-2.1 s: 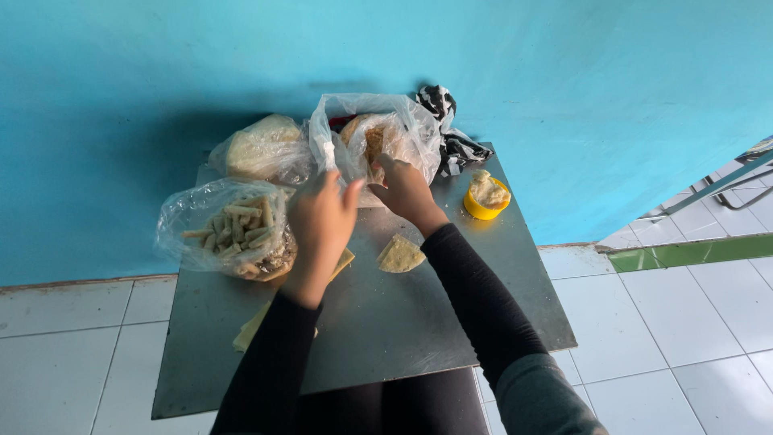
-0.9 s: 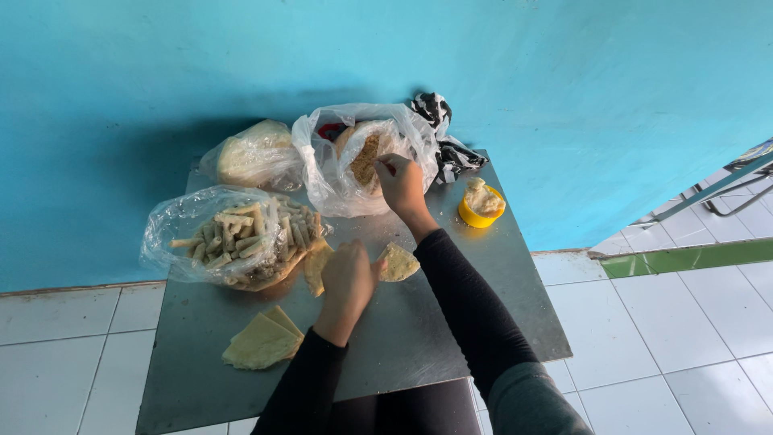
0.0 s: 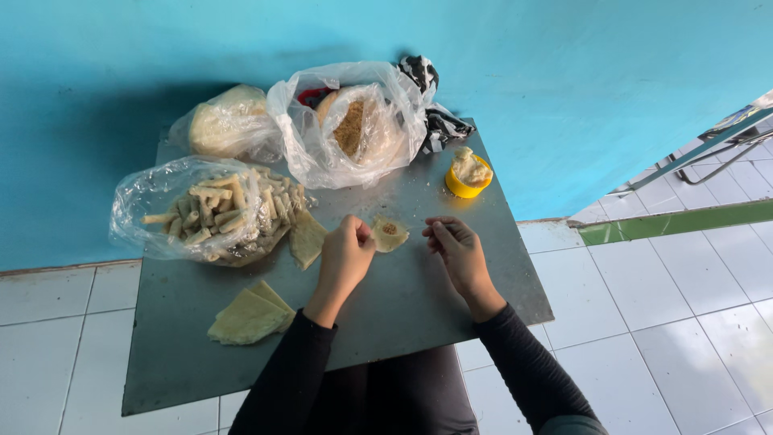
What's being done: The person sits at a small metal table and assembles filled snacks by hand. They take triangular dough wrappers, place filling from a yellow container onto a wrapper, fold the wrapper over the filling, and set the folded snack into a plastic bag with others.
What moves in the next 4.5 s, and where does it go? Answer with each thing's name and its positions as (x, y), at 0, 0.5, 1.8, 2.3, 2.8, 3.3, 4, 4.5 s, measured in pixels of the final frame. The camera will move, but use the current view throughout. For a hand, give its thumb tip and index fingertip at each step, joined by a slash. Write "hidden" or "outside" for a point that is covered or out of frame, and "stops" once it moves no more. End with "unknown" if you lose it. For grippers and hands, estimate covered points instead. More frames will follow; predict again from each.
left hand: (374, 238)/(364, 232) (367, 240)/(359, 229) (382, 241)/(373, 237) (379, 244)/(376, 240) (381, 254)/(376, 242) (381, 240)/(374, 237) (376, 234)/(366, 232) (376, 233)/(367, 232)
right hand: (438, 224)/(428, 221) (422, 238)/(413, 235) (408, 240)/(409, 231) (405, 239)/(406, 233) (394, 247)/(388, 233) (387, 238)/(384, 234) (384, 232)/(388, 227) (384, 231)/(386, 224)

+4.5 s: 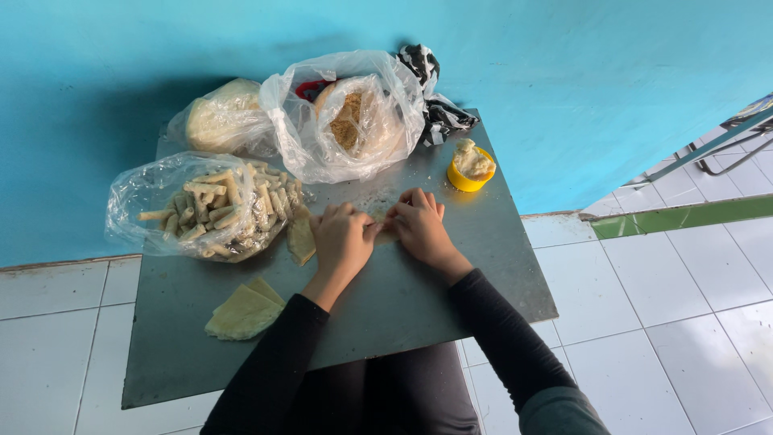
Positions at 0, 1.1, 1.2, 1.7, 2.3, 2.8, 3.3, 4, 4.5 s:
small clear plastic spoon: hidden hidden hidden hidden hidden (359, 127) (404, 216) (407, 241) hidden
triangular dough wrapper: (380, 222) (379, 205) (378, 208) hidden hidden hidden hidden hidden hidden
left hand: (379, 228)/(370, 227) (383, 219)/(372, 214) (385, 219)/(374, 215) (199, 202)/(171, 202) (378, 231)/(368, 230) (372, 230)/(365, 222) (372, 230)/(364, 222) (371, 225)/(366, 220) (377, 232)/(373, 222)
right hand: (388, 226)/(389, 219) (393, 197)/(399, 193) (401, 194)/(407, 191) (386, 151)/(392, 133) (366, 103)/(364, 103) (401, 111)/(385, 115) (442, 211)/(427, 213) (435, 266)/(419, 258) (372, 150)/(373, 113)

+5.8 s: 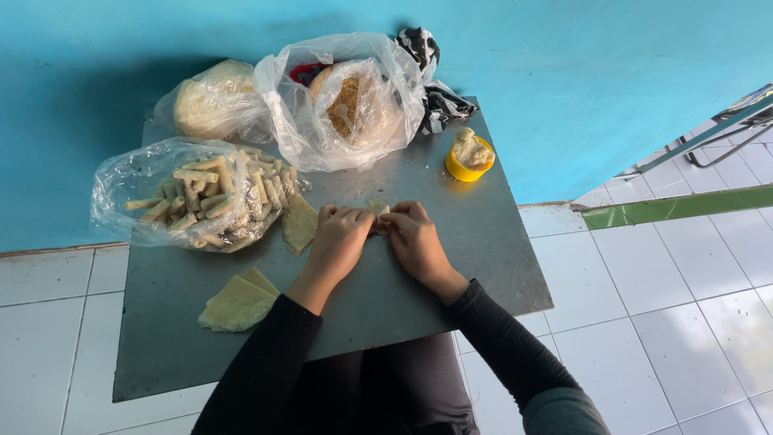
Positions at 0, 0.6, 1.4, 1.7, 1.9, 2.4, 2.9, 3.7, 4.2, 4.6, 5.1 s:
triangular dough wrapper: (379, 217) (373, 204) (373, 205) (373, 203) (370, 194) (369, 186) hidden hidden hidden hidden hidden
small stack of triangular dough wrappers: (300, 222) (300, 222) (300, 222) (300, 222) (300, 222) (300, 222) (296, 206) (350, 190) (342, 202) (338, 201) (324, 198)
triangular dough wrapper: hidden hidden hidden hidden hidden hidden hidden hidden (382, 194) (379, 191) (379, 213)
left hand: (365, 225)/(369, 227) (372, 211)/(368, 207) (370, 207)/(363, 204) (364, 198)/(357, 200) (359, 179)/(347, 180) (371, 183)/(362, 179) (174, 173)/(125, 157) (356, 193)/(357, 185) (350, 213)/(345, 202) (345, 212)/(341, 200) (331, 209)/(326, 201)
right hand: (391, 229)/(384, 215) (378, 215)/(380, 207) (382, 209)/(385, 202) (377, 198)/(385, 193) (371, 183)/(385, 176) (391, 150)/(400, 151) (289, 234)/(303, 216) (375, 194)/(369, 190) (394, 179)/(387, 183) (387, 188)/(383, 184) (385, 230)/(375, 220)

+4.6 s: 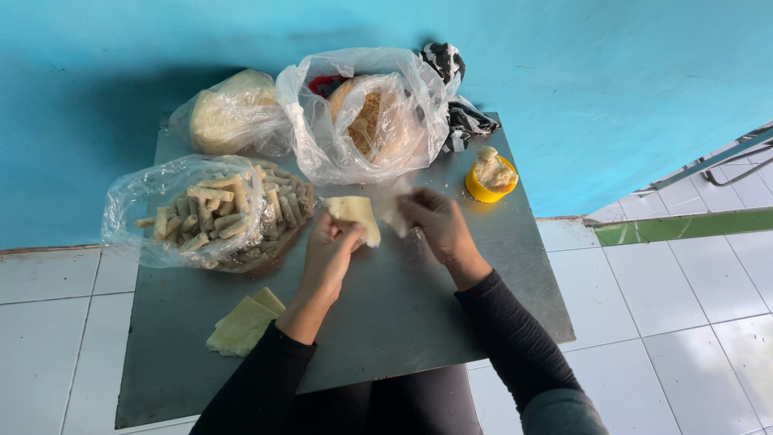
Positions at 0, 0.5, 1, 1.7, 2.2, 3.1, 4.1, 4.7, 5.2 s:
small stack of triangular dough wrappers: (353, 216) (339, 214) (371, 222) (375, 232) (374, 236) (338, 223) (376, 235) (334, 220) (379, 231)
triangular dough wrapper: (394, 205) (393, 228) (409, 237) hidden hidden hidden hidden hidden hidden
triangular dough wrapper: hidden hidden hidden hidden hidden hidden (399, 228) (391, 235) (408, 242)
left hand: (358, 225)/(354, 213) (344, 222)/(339, 214) (368, 237)/(376, 223) (375, 237)/(373, 230) (377, 242)/(377, 236) (336, 224)/(334, 217) (374, 241)/(374, 234) (328, 223)/(326, 215) (377, 244)/(377, 235)
right hand: (402, 202)/(398, 198) (398, 246)/(388, 235) (384, 242)/(394, 219) (397, 239)/(385, 231) (394, 240)/(390, 230) (401, 259)/(389, 246) (404, 229)/(396, 226) (400, 261)/(394, 252) (390, 259)/(397, 230)

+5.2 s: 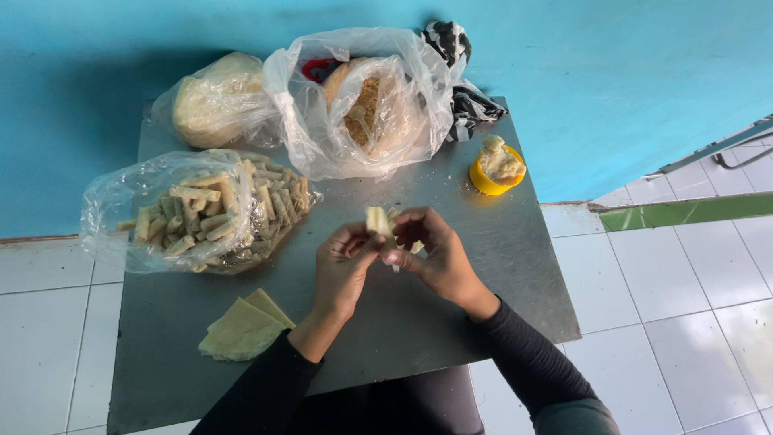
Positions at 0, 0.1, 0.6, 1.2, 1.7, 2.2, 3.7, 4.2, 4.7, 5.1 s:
small stack of triangular dough wrappers: (379, 225) (387, 228) (333, 215) (347, 217) (389, 222) (388, 220) (337, 212) (348, 216) (399, 228) (384, 240)
triangular dough wrapper: hidden hidden (411, 210) (395, 240) (402, 254) (402, 254) hidden hidden hidden hidden
triangular dough wrapper: hidden hidden hidden hidden hidden hidden (393, 245) (391, 253) (405, 259) (405, 259)
left hand: (377, 238)/(377, 228) (379, 237)/(385, 231) (313, 221)/(316, 214) (334, 221)/(339, 214) (381, 239)/(389, 225) (390, 247)/(388, 219) (329, 224)/(326, 206) (333, 221)/(338, 209) (389, 240)/(391, 216) (383, 239)/(384, 223)
right hand: (390, 253)/(398, 223) (388, 256)/(394, 227) (420, 227)/(417, 221) (397, 261)/(396, 249) (402, 239)/(396, 231) (396, 252)/(390, 227) (405, 264)/(400, 255) (392, 284)/(401, 256) (410, 235)/(406, 226) (411, 235)/(404, 223)

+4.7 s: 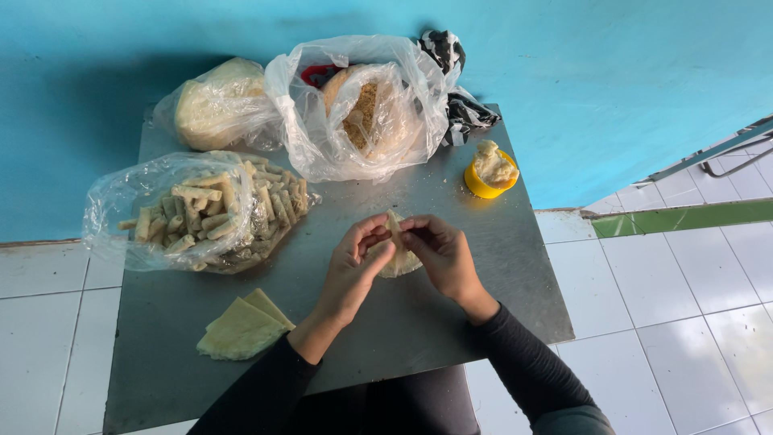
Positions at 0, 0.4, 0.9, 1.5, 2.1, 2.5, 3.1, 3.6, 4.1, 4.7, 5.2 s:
small stack of triangular dough wrappers: (395, 231) (381, 243) (330, 214) (350, 224) (400, 262) (398, 265) (407, 263) stops
triangular dough wrapper: hidden (396, 241) (433, 221) (393, 258) hidden hidden hidden hidden hidden hidden hidden
left hand: (385, 243)/(387, 219) (380, 242)/(380, 226) (319, 222)/(317, 218) (340, 221)/(342, 219) (386, 265)/(379, 248) (386, 274)/(377, 249) (384, 265)/(372, 248) (386, 261)/(375, 246) (399, 283)/(381, 244) (400, 296)/(391, 267) (399, 295)/(391, 268)
right hand: (406, 238)/(402, 229) (407, 238)/(400, 226) (432, 234)/(431, 225) (401, 279)/(396, 262) (421, 261)/(418, 246) (412, 267)/(417, 250) (471, 196)/(493, 154) (482, 196)/(488, 173) (433, 248)/(410, 240) (459, 239)/(432, 213) (515, 194)/(485, 164)

